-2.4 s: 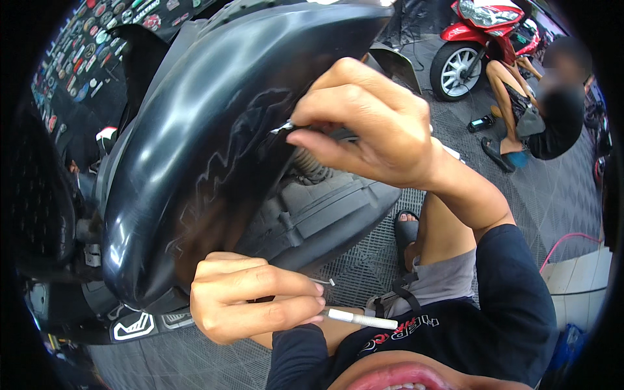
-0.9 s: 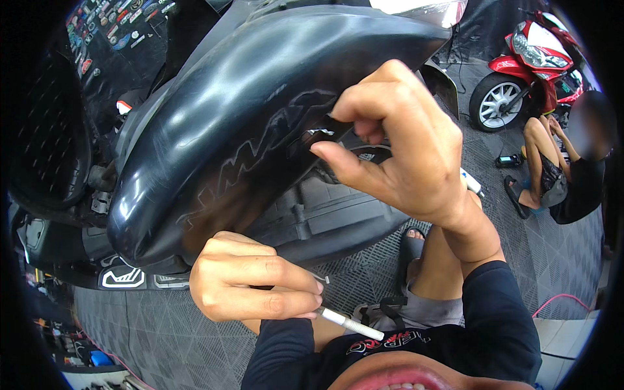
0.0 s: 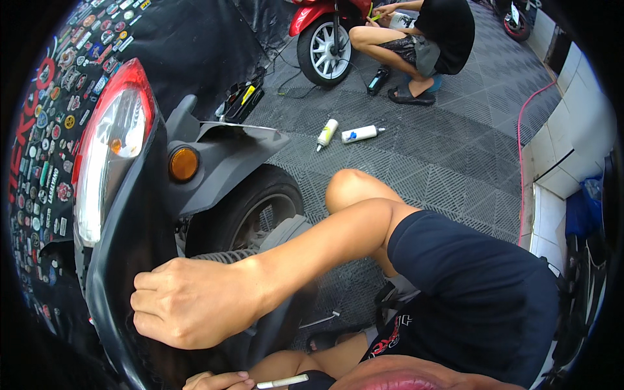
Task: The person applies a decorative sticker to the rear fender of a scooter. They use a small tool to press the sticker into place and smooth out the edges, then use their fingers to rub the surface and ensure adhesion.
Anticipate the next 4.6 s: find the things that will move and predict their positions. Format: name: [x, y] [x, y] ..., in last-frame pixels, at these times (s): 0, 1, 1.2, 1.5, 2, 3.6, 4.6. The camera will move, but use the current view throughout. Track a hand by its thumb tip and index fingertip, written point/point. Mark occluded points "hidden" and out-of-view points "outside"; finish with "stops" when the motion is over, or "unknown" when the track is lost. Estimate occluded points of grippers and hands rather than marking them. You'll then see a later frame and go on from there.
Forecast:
white cigarette: [283, 382] [289, 383] [287, 382] [293, 373] [288, 376] [286, 375] [297, 345]
left hand: [261, 389]/[245, 382] [263, 389]/[250, 384] [258, 387]/[248, 382] [256, 382]/[251, 377] outside/[252, 380] [267, 383]/[255, 376] [273, 359]/[264, 359]
right hand: [165, 330]/[164, 316] [158, 330]/[160, 316] [158, 331]/[160, 318] [166, 331]/[167, 319] [166, 332]/[165, 318] [198, 320]/[187, 316] [226, 173]/[231, 164]

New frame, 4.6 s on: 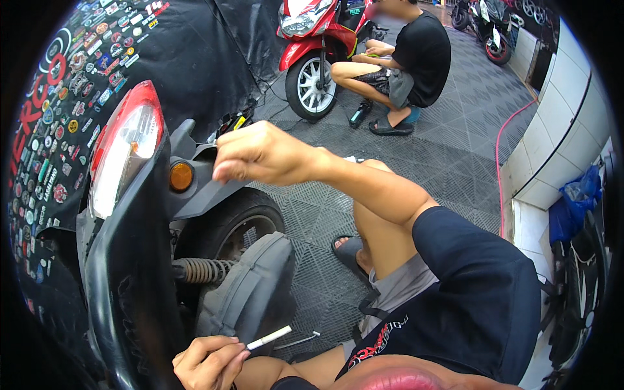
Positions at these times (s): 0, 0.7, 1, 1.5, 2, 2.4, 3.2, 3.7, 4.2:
white cigarette: [269, 338] [296, 275] [295, 271] [290, 274] [298, 291] [304, 290] [308, 296] [312, 300] [313, 273]
left hand: [247, 352]/[238, 348] [275, 289]/[274, 281] [277, 284]/[273, 278] [270, 288]/[266, 285] [276, 309]/[271, 306] [285, 305]/[281, 302] [287, 312]/[283, 311] [289, 320]/[283, 317] [297, 289]/[290, 287]
right hand: [216, 182]/[220, 177] [335, 129]/[335, 128] [341, 126]/[339, 128] [330, 128]/[330, 125] [408, 73]/[404, 70] [409, 117]/[409, 107] [398, 233]/[401, 233] [380, 181]/[383, 189] [398, 220]/[401, 228]

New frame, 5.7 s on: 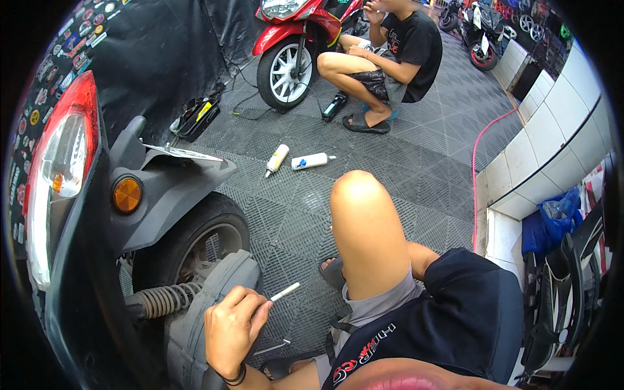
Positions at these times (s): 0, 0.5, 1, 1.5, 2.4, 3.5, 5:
white cigarette: [285, 292] [280, 279] [270, 259] [305, 232] [295, 230] [332, 193] hidden
small blue plastic scraper: hidden hidden hidden hidden hidden [304, 316] [299, 238]
left hand: [270, 305]/[262, 304] [267, 295]/[259, 295] [257, 277]/[253, 276] [291, 252]/[289, 249] [257, 274]/[259, 280] [316, 297]/[314, 300] [316, 280]/[317, 281]
right hand: [373, 223]/[374, 233] [372, 221]/[373, 232] [357, 190]/[357, 203] [330, 192]/[322, 173] [302, 239]/[293, 230] [337, 200]/[319, 187] [328, 188]/[312, 177]

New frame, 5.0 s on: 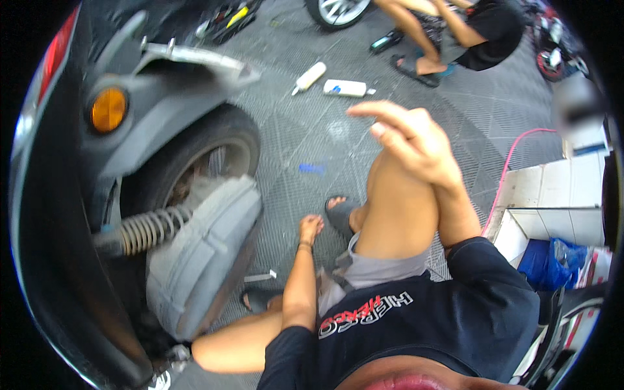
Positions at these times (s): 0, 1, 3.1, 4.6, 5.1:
white cigarette: hidden [377, 118] [349, 162] stops
right hand: [371, 131]/[353, 111] [380, 112]/[378, 111] [430, 74]/[432, 71] [438, 45]/[439, 47] [341, 50]/[339, 48]

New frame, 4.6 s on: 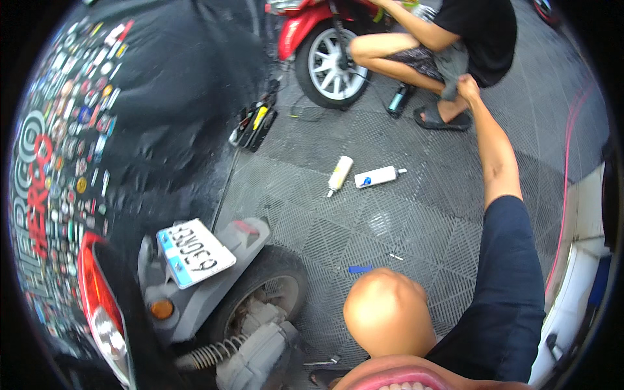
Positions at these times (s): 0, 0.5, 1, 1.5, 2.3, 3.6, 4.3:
left hand: [148, 385]/[122, 375] outside/[125, 373] [170, 382]/[126, 369] outside/[128, 379] outside/[130, 382] outside/[131, 384] [168, 388]/[132, 381]
right hand: [464, 73]/[467, 75] [361, 137]/[359, 134] [182, 254]/[161, 256] [147, 370]/[123, 373] [152, 370]/[126, 373] stops

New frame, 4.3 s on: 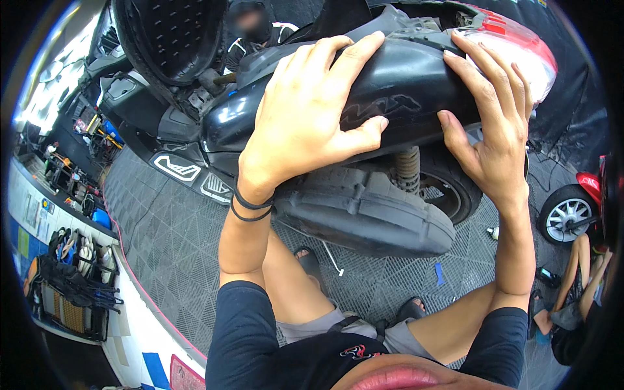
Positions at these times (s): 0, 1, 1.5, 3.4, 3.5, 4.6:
left hand: [378, 123]/[379, 42] [393, 135]/[375, 36] [364, 128]/[366, 38] [316, 137]/[302, 54] [298, 147]/[293, 65] [340, 138]/[296, 48]
right hand: [455, 112]/[448, 56] [440, 116]/[446, 56] [445, 117]/[451, 57] [415, 111]/[421, 33] [411, 113]/[419, 37] [420, 116]/[414, 27]

